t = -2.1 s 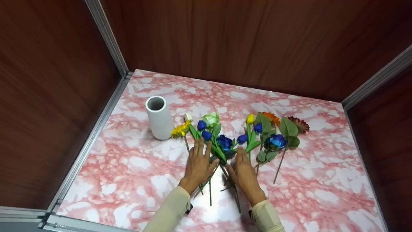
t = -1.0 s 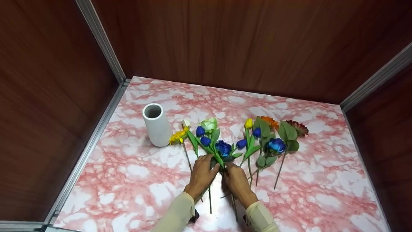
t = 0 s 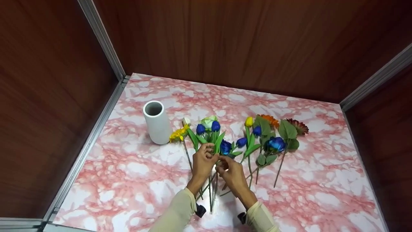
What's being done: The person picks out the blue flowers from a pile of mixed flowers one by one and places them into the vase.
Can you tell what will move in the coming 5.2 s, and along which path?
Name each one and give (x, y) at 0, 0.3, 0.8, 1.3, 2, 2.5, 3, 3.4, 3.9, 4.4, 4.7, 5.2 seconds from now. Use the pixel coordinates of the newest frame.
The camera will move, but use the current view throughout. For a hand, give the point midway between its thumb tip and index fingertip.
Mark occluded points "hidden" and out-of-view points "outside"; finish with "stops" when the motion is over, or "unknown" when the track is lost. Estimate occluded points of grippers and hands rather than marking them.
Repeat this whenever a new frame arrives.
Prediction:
blue tulip: (217, 148) (223, 144) (223, 140) (218, 140) (219, 135) (222, 126) (224, 117) (225, 112) (226, 103) (222, 97) (217, 98) (208, 101)
left hand: (221, 147) (224, 147) (221, 146) (217, 148) (213, 147) (198, 150) (182, 150) (169, 147) (163, 142) (161, 134) (161, 131) (161, 128)
right hand: (221, 159) (228, 145) (224, 143) (227, 133) (230, 125) (235, 118) (239, 111) (243, 107) (244, 100) (239, 96) (233, 96) (220, 100)

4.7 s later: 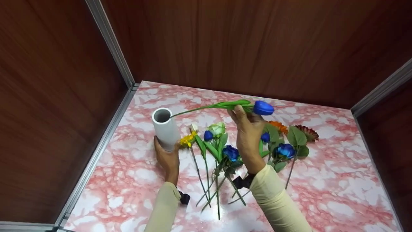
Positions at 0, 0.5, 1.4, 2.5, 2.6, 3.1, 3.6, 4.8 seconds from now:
blue tulip: (225, 105) (216, 108) (192, 112) (167, 115) (166, 115) (167, 114) stops
left hand: (170, 137) (169, 135) (169, 135) (169, 135) (169, 135) (169, 135) (180, 147) (226, 167)
right hand: (241, 103) (228, 107) (200, 110) (174, 111) (172, 110) (178, 112) (193, 121) (248, 151)

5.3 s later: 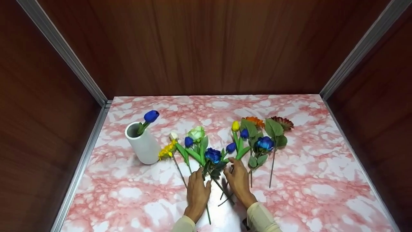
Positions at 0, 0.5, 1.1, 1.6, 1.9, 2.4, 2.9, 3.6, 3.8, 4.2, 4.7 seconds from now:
blue rose: (212, 160) (212, 160) (213, 158) (214, 158) (211, 156) (211, 153) (217, 145) (221, 142) stops
blue tulip: (196, 156) (196, 156) (196, 156) (198, 155) (197, 152) (199, 149) (203, 141) (203, 141) (201, 145) (202, 146) (204, 140)
right hand: (231, 161) (223, 164) (215, 169) (214, 171) (211, 174) (212, 171) (213, 165) (216, 160) (220, 160) (223, 167) (224, 162)

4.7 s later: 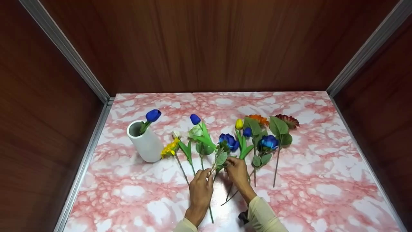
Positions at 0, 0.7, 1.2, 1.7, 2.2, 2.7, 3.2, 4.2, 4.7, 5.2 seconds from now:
blue tulip: (207, 139) (212, 135) (208, 138) (208, 143) (213, 147) (211, 149) (211, 151) stops
right hand: (227, 161) (228, 158) (226, 160) (226, 164) (222, 170) (221, 172) (221, 176) (222, 168) stops

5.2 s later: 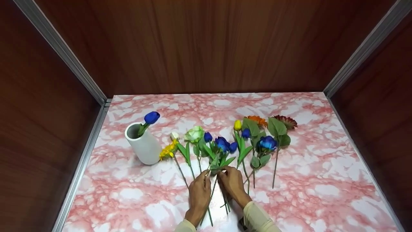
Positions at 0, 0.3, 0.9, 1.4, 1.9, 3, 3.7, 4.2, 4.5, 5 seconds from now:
blue rose: (221, 148) (219, 144) (220, 141) (222, 138) (225, 138) (239, 138) (253, 132) (244, 130) (233, 125) (222, 124)
left hand: (211, 171) (210, 169) (211, 167) (211, 164) (215, 164) (216, 169) (192, 164) (166, 160) (154, 155) (150, 150)
right hand: (222, 168) (224, 168) (223, 169) (224, 168) (227, 152) (233, 143) (246, 129) (237, 123) (226, 119) (215, 119)

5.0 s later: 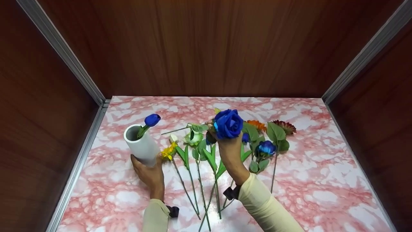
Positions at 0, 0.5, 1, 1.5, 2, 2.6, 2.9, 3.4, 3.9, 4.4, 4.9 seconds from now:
blue rose: (223, 128) (212, 127) (198, 124) (193, 123) (181, 124) (164, 130) (160, 132) (153, 136) (146, 136) (145, 133) (142, 132)
right hand: (217, 123) (207, 122) (193, 121) (196, 117) (179, 120) (165, 124) (163, 128) (156, 131) (151, 130) stops

